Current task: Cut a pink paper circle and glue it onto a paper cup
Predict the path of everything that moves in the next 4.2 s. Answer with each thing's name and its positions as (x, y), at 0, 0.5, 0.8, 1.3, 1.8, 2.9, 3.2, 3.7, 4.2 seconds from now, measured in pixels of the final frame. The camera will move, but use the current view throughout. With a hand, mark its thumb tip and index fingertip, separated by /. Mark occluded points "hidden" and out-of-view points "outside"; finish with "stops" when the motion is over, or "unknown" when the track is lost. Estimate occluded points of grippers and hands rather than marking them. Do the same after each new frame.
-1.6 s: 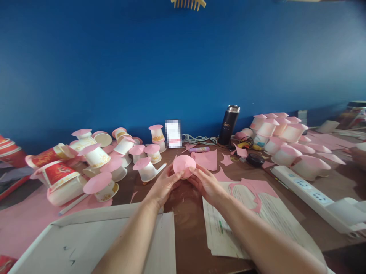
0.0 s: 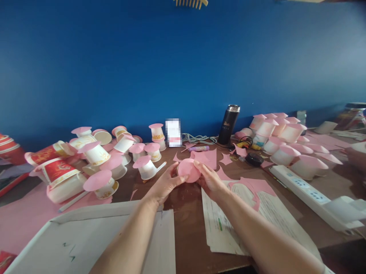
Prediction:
paper cup with pink paper circle: (189, 170) (192, 173) (193, 174) (189, 179) (190, 181) (185, 170) (185, 168) (186, 167) (185, 165)
left hand: (189, 176)/(189, 164) (190, 180)/(189, 162) (193, 182)/(193, 164) (184, 168)/(182, 161) (185, 170)/(182, 161) (179, 164)/(177, 159) (181, 166)/(177, 158) (186, 170)/(184, 160) (186, 170)/(184, 159)
right hand: (196, 162)/(190, 163) (196, 162)/(191, 161) (196, 163)/(193, 159) (191, 167)/(190, 162) (190, 169)/(189, 164) (191, 167)/(186, 164) (189, 171)/(185, 164) (189, 171)/(186, 165) (192, 168)/(186, 163)

